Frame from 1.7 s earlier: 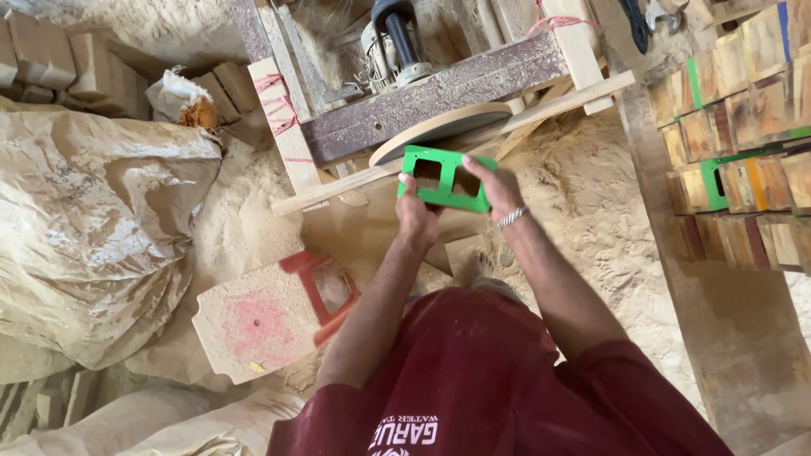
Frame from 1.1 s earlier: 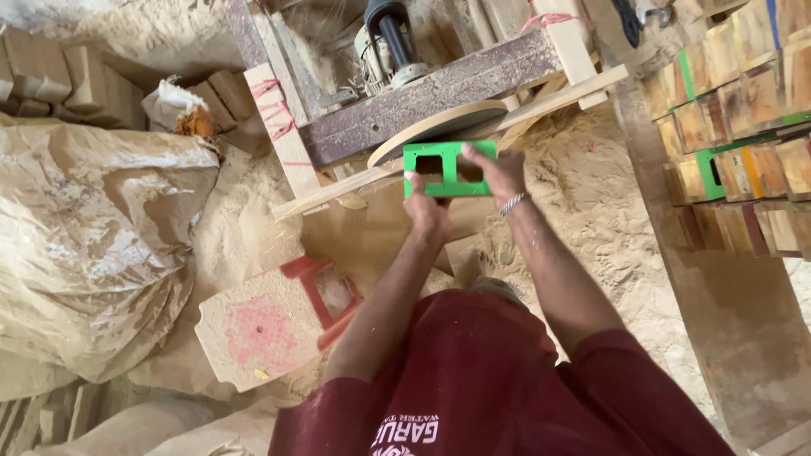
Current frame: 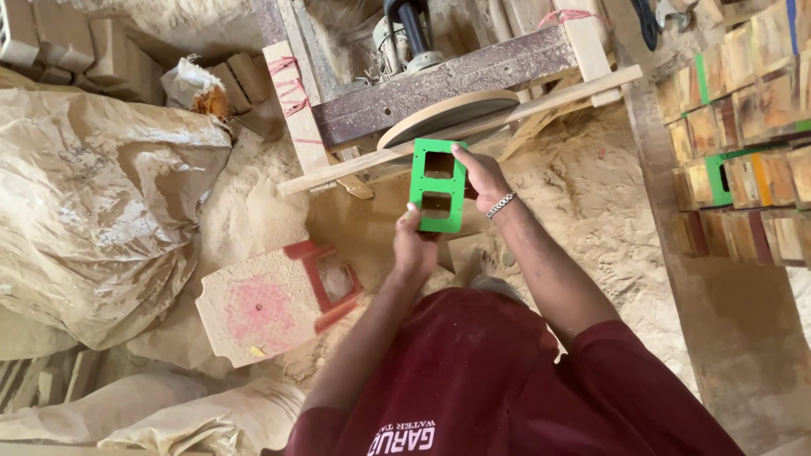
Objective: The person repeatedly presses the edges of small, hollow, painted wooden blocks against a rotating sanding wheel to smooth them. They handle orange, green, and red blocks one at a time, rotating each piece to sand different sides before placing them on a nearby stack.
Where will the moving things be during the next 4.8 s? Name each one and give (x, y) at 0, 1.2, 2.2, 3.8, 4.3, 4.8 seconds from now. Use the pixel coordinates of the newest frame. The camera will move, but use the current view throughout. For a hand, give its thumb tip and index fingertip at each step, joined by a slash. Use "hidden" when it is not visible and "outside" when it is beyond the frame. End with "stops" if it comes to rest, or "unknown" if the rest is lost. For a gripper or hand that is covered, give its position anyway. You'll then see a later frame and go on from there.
green hollow wooden block: (437, 185) (469, 222) (662, 373) outside hidden hidden
dark red hollow wooden block: hidden hidden outside outside outside (686, 295)
left hand: (412, 205)/(430, 201) (451, 260)/(435, 225) (662, 408)/(685, 381) (488, 298)/(478, 283) (467, 312)/(453, 302) (662, 366)/(650, 300)
right hand: (457, 146)/(457, 160) (536, 217)/(525, 205) (676, 394)/(695, 407) unknown

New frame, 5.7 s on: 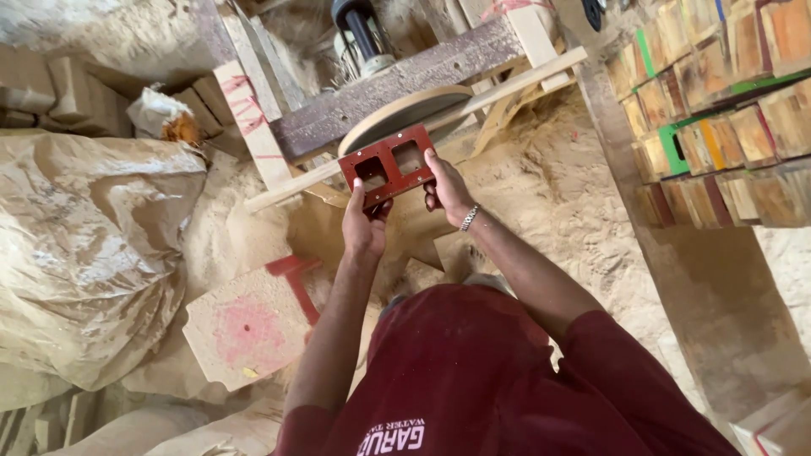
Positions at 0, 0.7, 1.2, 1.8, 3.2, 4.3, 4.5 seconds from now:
dark red hollow wooden block: (389, 166) (400, 160) (456, 143) (505, 147) (413, 178) (480, 134) (475, 185)
left hand: (355, 183)/(368, 178) (366, 172)/(387, 173) (425, 149)/(434, 163) (477, 178)/(461, 159) (392, 176)/(402, 188) (461, 131)/(469, 144) (441, 174)/(439, 170)
right hand: (429, 149)/(421, 170) (438, 139)/(445, 170) (495, 118)/(492, 128) (541, 137)/(520, 127) (422, 153)/(417, 174) (493, 110)/(480, 130) (477, 159)/(478, 166)

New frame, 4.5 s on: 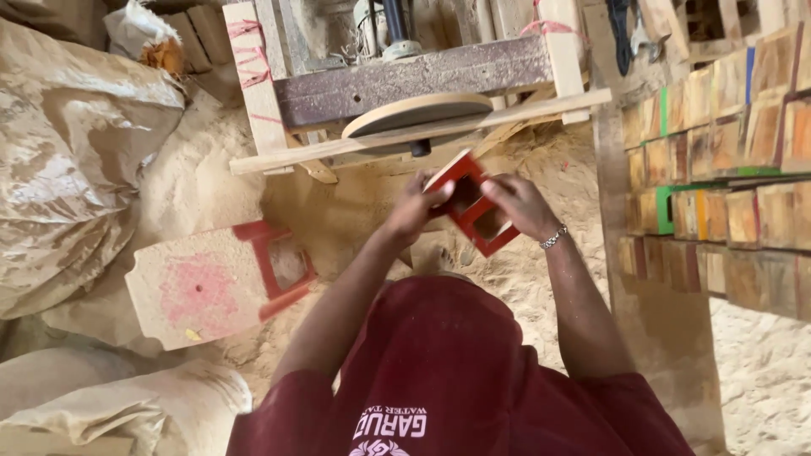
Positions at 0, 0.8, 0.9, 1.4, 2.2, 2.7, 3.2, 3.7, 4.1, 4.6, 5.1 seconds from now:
dark red hollow wooden block: (473, 203) (376, 158) (375, 159) (433, 164) (499, 138) (477, 204) (422, 191) (418, 184) (458, 181) (490, 163) (449, 215)
left hand: (448, 186)/(445, 181) (335, 168)/(355, 164) (336, 170)/(358, 168) (398, 168)/(413, 174) (471, 147)/(469, 156) (455, 237)/(424, 182) (407, 187)/(417, 185) (403, 177)/(411, 184) (445, 176)/(448, 185) (477, 156)/(468, 163) (405, 205)/(418, 195)
right hand: (487, 182)/(483, 188) (413, 145)/(406, 173) (412, 145)/(406, 175) (475, 152)/(470, 154) (546, 121)/(527, 149) (499, 218)/(508, 172) (443, 177)/(424, 181) (439, 166)/(435, 194) (485, 165)/(468, 181) (515, 144)/(496, 159) (481, 188)/(481, 172)

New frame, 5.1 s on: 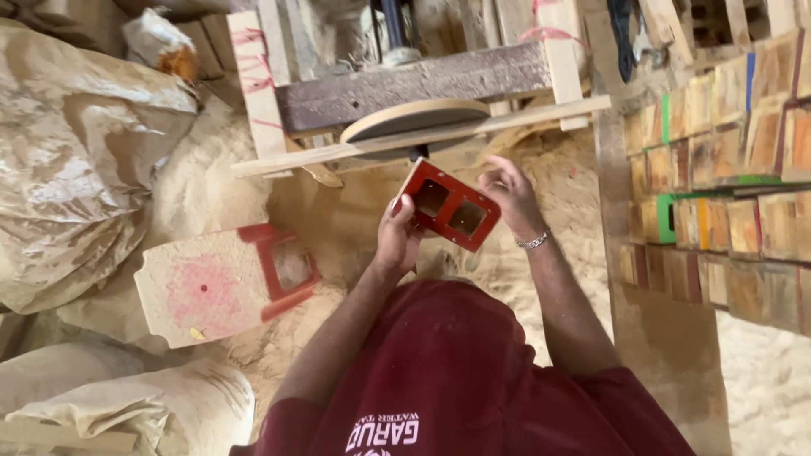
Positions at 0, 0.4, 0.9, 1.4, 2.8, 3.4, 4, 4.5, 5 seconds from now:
dark red hollow wooden block: (449, 205) (428, 164) (426, 172) (446, 156) (416, 172) (404, 171) (403, 169) (417, 225) (429, 165)
left hand: (405, 194)/(419, 185) (382, 165)/(399, 155) (385, 150)/(403, 153) (407, 153)/(423, 154) (384, 183)/(404, 178) (372, 168)/(379, 168) (372, 168)/(371, 168) (392, 203)/(378, 196) (389, 158)/(407, 152)
right hand: (481, 179)/(483, 164) (461, 148)/(452, 156) (459, 164)/(443, 181) (476, 133)/(477, 156) (438, 136)/(443, 157) (442, 147)/(455, 176) (438, 138)/(452, 169) (450, 203)/(444, 206) (457, 147)/(451, 150)

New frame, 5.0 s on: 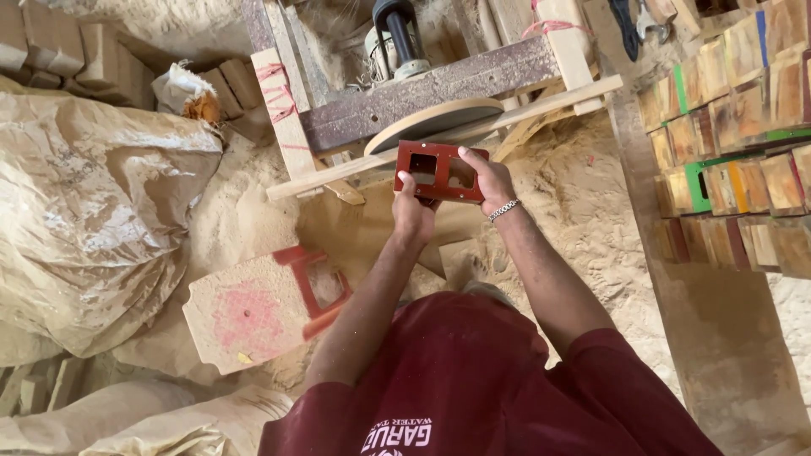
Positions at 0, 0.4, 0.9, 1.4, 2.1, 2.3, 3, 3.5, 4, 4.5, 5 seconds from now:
dark red hollow wooden block: (441, 172) (438, 177) (446, 161) (444, 191) (439, 198) (434, 178) (418, 164) (416, 175) (486, 220) (646, 320) outside
left hand: (401, 172)/(418, 164) (399, 166)/(417, 164) (407, 165)/(419, 159) (416, 165)/(431, 164) (406, 213)/(423, 209) (406, 193)/(424, 189) (384, 167)/(395, 172) (389, 182)/(398, 179) (458, 259)/(437, 221) (587, 323)/(605, 287) outside/(725, 453)
right hand: (464, 150)/(460, 154) (463, 163)/(460, 174) (468, 141)/(472, 156) (472, 193)/(458, 198) (463, 171)/(455, 175) (455, 146)/(454, 163) (451, 149)/(459, 176) (445, 146)/(458, 171) (534, 214)/(522, 191) (601, 325)/(621, 317) outside

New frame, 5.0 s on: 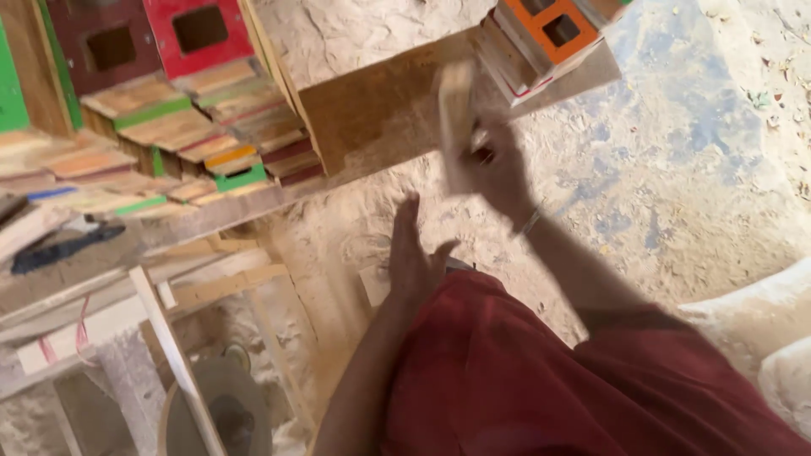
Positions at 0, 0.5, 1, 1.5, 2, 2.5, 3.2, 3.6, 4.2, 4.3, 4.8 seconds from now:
dark red hollow wooden block: (459, 120) (553, 8) (551, 7) hidden hidden hidden hidden hidden hidden hidden hidden
bright red hollow wooden block: (199, 34) (199, 34) (199, 34) (218, 248) (231, 404) outside outside outside (192, 420) (175, 424) outside
left hand: (449, 241)/(413, 203) (355, 332)/(341, 332) (383, 367)/(370, 371) (375, 366)/(372, 367) (306, 380)/(286, 364) outside outside outside/(268, 440) (221, 409)/(240, 388) (211, 412)/(227, 393) outside
right hand: (458, 154)/(467, 120) (520, 24)/(529, 8) (413, 31)/outside unknown

